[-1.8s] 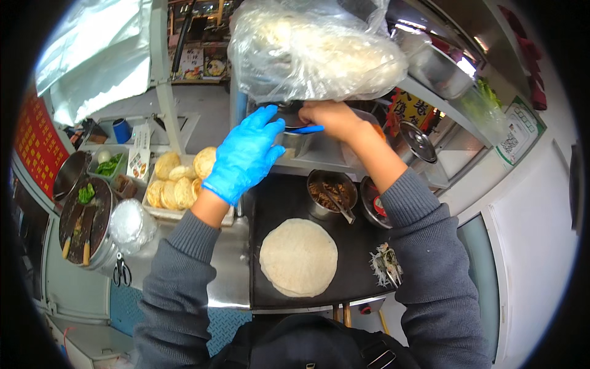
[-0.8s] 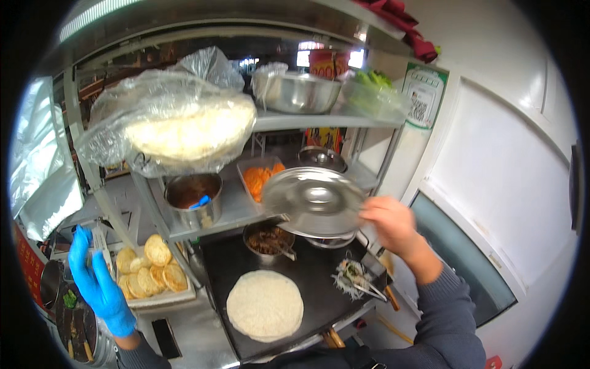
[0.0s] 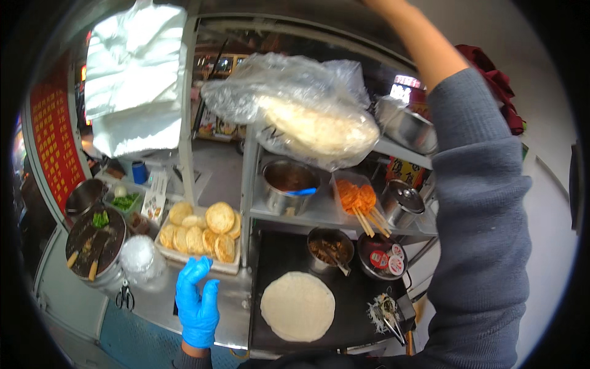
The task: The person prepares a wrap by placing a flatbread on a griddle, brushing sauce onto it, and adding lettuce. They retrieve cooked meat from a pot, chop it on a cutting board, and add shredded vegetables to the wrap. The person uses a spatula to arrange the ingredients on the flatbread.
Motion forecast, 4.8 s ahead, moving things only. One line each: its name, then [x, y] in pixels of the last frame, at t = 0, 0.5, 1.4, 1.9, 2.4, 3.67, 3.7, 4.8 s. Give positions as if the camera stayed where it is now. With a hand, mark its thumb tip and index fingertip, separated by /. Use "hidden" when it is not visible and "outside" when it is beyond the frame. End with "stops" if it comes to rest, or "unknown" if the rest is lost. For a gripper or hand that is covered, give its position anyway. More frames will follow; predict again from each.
blue-handled sauce brush: [297, 193] [297, 193] [306, 174] [325, 173] [331, 244] [311, 293] [319, 293] [322, 321]
left hand: [212, 285]/[204, 265] [277, 223]/[265, 191] [287, 209]/[263, 178] [277, 268]/[261, 236] [261, 312]/[252, 290] [273, 322]/[272, 298] [272, 321]/[271, 298] [266, 313]/[271, 295]
right hand: outside [332, 243]/[343, 226] [321, 155]/[319, 162] [346, 166]/[340, 168] [363, 245]/[353, 245] [324, 286]/[322, 288] [327, 287]/[326, 288] [322, 317]/[322, 317]

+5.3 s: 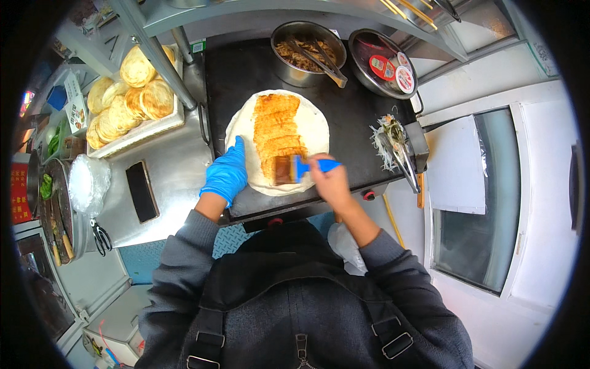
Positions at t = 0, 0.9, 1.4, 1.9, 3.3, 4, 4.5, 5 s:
blue-handled sauce brush: [303, 168] outside outside stops
long narrow lettuce leaf: hidden hidden hidden hidden [277, 141] [274, 143] [299, 122] [285, 114]
broad lettuce leaf: hidden hidden hidden hidden [258, 138] [248, 148] [225, 143] [229, 155]
left hand: [236, 165]/[238, 137] [238, 178]/[230, 148] [202, 186]/[196, 184] [234, 163]/[229, 167] [261, 138]/[259, 129] [254, 138]/[255, 129] [226, 132]/[232, 127] [235, 150]/[232, 142]
right hand: [313, 163]/[311, 163] outside unknown

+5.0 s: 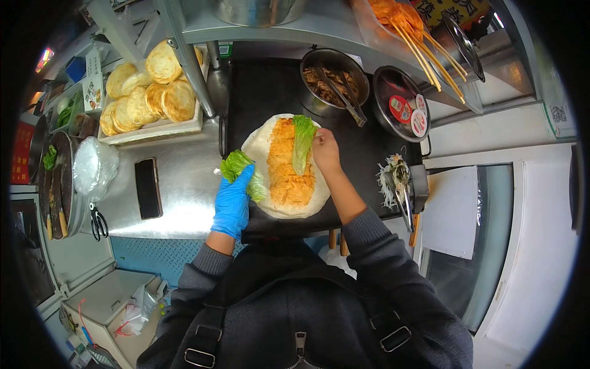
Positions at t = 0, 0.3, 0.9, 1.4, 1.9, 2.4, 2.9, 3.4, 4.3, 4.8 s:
broad lettuce leaf: [242, 173] [262, 179] [281, 188] [307, 179] [301, 179] stops
wooden-handled cleaver: [48, 207] [48, 207] [48, 207] [48, 207] [48, 207] [48, 207] [48, 207] [48, 207] [49, 199] [41, 192]
wooden-handled cleaver: [59, 201] [59, 201] [59, 201] [59, 201] [59, 201] [59, 201] [59, 201] [59, 201] [60, 194] [68, 188]
left hand: [250, 169]/[246, 160] [262, 173]/[262, 167] [286, 187]/[281, 178] [285, 170]/[298, 160] [287, 163]/[292, 156] [283, 166]/[291, 148] [262, 245]/[254, 221] [137, 298]/[132, 289] [57, 221]/[50, 215] [46, 218]/[41, 208]
right hand: [310, 139]/[316, 132] [303, 165]/[303, 154] [293, 196]/[293, 194] [314, 187]/[314, 189] [311, 181]/[311, 189] [308, 166]/[302, 180] [242, 254]/[226, 232] [185, 295]/[182, 286] [73, 221]/[68, 190] [76, 210]/[78, 198]

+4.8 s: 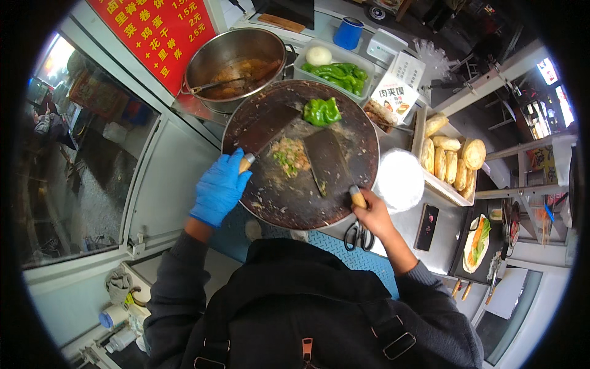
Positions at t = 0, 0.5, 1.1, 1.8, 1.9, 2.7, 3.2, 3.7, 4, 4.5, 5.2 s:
steel mesh skimmer: [212, 86] [225, 78] [218, 64] [225, 69] [229, 70] [229, 76] [221, 72] [214, 68] [210, 71] [203, 81] [254, 134]
steel ladle with brown handle: hidden [247, 67] [251, 78] [247, 66] [247, 65] [261, 71] [271, 67] [269, 53] [261, 54] [271, 79] [334, 182]
portion of braised meat: hidden hidden hidden hidden hidden hidden [237, 68] [236, 65] [236, 65] [233, 72] [291, 151]
left hand: [248, 174]/[240, 152] [216, 86]/[215, 73] [200, 84]/[200, 83] [214, 80]/[214, 78] [217, 83]/[218, 80] [225, 84]/[225, 87] [204, 81]/[218, 81] [184, 84]/[203, 87] [170, 94]/[192, 98] [150, 113]/[175, 119] [169, 159]/[188, 160]
right hand: [352, 208]/[354, 194] [279, 87]/[280, 82] [265, 87]/[269, 90] [282, 77]/[282, 75] [287, 77]/[286, 74] [304, 99]/[301, 91] [310, 108]/[314, 95] [303, 91]/[304, 74] [296, 83]/[293, 66] [318, 121]/[299, 93] [375, 253]/[371, 229]

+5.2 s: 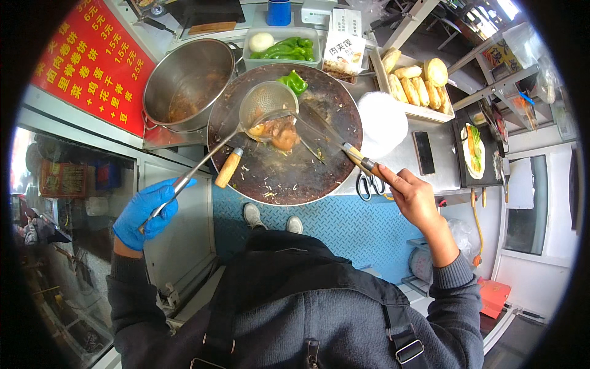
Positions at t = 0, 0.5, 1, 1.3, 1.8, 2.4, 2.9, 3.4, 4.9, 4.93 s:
wooden-handled cleaver: [247, 132] [247, 132] [247, 132] [247, 132] [247, 132] [243, 128] [232, 158] [242, 155] [283, 143] [282, 143]
wooden-handled cleaver: [324, 137] [324, 137] [324, 137] [324, 137] [324, 137] [328, 138] [283, 136] [286, 126] [308, 138] [308, 138]
steel mesh skimmer: [239, 129] [244, 120] [232, 100] [155, 83] [178, 100] [183, 107] stops
steel ladle with brown handle: [328, 142] [333, 147] [340, 151] [218, 73] [214, 92] stops
portion of braised meat: [276, 133] [285, 145] [285, 145] [285, 145] [285, 145] [285, 145] [285, 145] [285, 145] [278, 136] [279, 136]
left hand: [168, 188]/[185, 183] [162, 182]/[177, 167] [139, 160]/[155, 140] [130, 126]/[132, 115] [167, 116]/[162, 106] [246, 168]/[230, 153] [241, 188]/[244, 184] [250, 193]/[254, 189] [277, 194]/[278, 194] [278, 195]/[278, 195]
right hand: [393, 188]/[382, 167] [397, 193]/[384, 175] [401, 205]/[391, 179] [262, 97]/[259, 78] [279, 115]/[277, 104] [355, 162]/[354, 160] [308, 160]/[322, 158] [303, 149]/[320, 150] [314, 164]/[324, 177] [315, 164]/[324, 177]

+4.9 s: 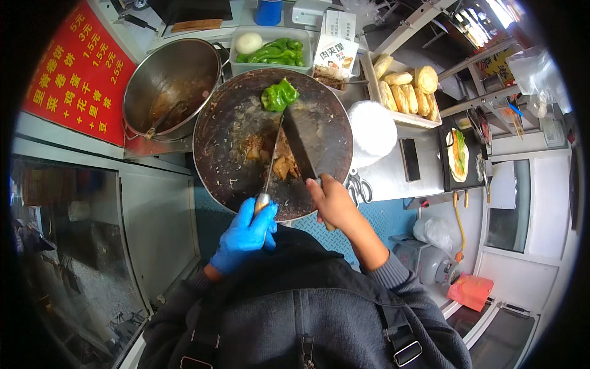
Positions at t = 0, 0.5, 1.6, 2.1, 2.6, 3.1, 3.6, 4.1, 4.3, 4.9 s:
wooden-handled cleaver: [273, 159] [238, 163] [213, 178] [230, 158] [240, 164] [274, 163] [242, 161] [225, 162] [219, 168] [218, 178]
wooden-handled cleaver: [300, 152] [317, 170] [273, 164] [284, 154] [300, 137] [297, 155] [322, 171] [275, 148] [279, 133] [273, 155]
portion of braised meat: [272, 155] [273, 152] [273, 152] [272, 140] [276, 154] stops
left hand: [271, 214]/[271, 213] [243, 206]/[247, 205] [222, 222]/[232, 214] [230, 202]/[239, 200] [237, 210]/[249, 208] [271, 210]/[271, 205] [242, 203]/[248, 202] [231, 207]/[240, 199] [229, 213]/[238, 204] [229, 221]/[237, 214]
right hand: [307, 180]/[316, 192] [326, 190]/[317, 206] [297, 183]/[310, 182] [315, 163]/[327, 160] [319, 159]/[331, 165] [311, 176]/[313, 192] [338, 189]/[325, 206] [301, 171]/[312, 176] [306, 154]/[318, 165] [307, 162]/[316, 159]

